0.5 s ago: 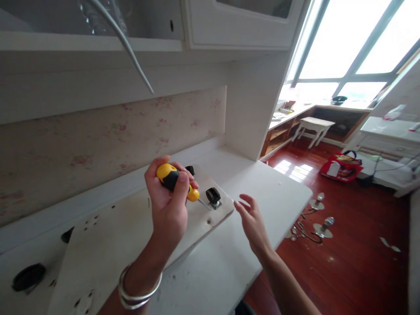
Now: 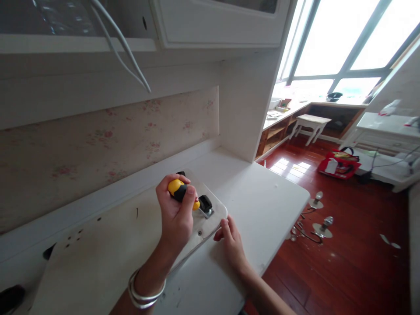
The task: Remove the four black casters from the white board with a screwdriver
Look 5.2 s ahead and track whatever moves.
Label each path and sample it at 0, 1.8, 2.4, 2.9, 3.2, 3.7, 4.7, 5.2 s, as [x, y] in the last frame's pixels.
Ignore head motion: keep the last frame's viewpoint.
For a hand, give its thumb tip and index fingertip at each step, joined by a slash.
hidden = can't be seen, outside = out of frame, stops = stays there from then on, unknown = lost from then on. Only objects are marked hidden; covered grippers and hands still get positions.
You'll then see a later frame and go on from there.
yellow and black screwdriver: [185, 195] [178, 195] [188, 199] [189, 197] [195, 192] stops
left hand: [192, 190]/[179, 181] [190, 189]/[176, 183] [203, 193]/[186, 184] [205, 188]/[187, 181] [192, 186]/[191, 175] [209, 190]/[196, 177] [197, 187]/[197, 172] [200, 188]/[201, 174]
right hand: [223, 220]/[218, 216] [222, 220]/[220, 231] [222, 220]/[220, 230] [223, 220]/[221, 231] [223, 219]/[220, 230] [223, 220]/[219, 228] [222, 220]/[220, 231] [222, 221]/[220, 232]

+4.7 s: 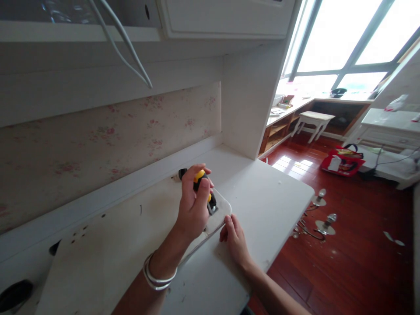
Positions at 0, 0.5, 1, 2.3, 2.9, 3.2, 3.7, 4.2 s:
left hand: [204, 183]/[203, 167] [206, 183]/[207, 169] [209, 188]/[203, 165] [202, 182]/[206, 169] [201, 185]/[205, 163] [207, 189]/[205, 171] [204, 192]/[213, 165] [204, 186]/[206, 167]

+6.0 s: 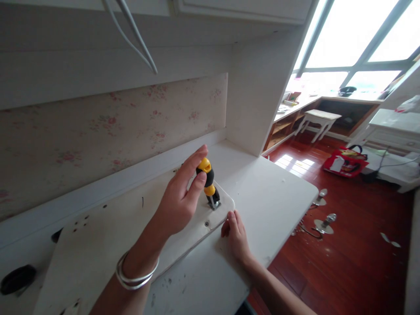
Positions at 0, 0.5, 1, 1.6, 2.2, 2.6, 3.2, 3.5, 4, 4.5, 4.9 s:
yellow and black screwdriver: [207, 179] [202, 180] [203, 181] [211, 183] [203, 185] [211, 186] [206, 183] [217, 180] [212, 182] [221, 197] [204, 188]
left hand: [204, 177]/[209, 155] [209, 175]/[208, 159] [209, 173]/[201, 161] [213, 185]/[219, 163] [215, 180]/[206, 165] [207, 184]/[214, 162] [219, 163]/[216, 157] [223, 164]/[232, 153] [235, 164]/[222, 169] [246, 190]/[228, 175] [223, 163]/[214, 163]

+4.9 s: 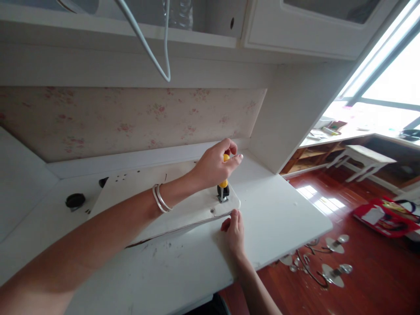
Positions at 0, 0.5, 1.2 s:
left hand: [245, 158]/[237, 157] [235, 168]/[247, 154] [231, 166]/[227, 160]

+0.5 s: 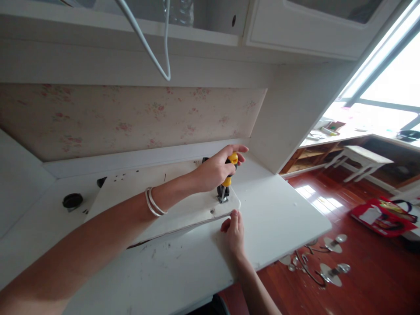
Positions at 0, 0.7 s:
yellow and black screwdriver: [229, 171] [218, 174]
left hand: [237, 168]/[248, 154] [232, 167]/[228, 160]

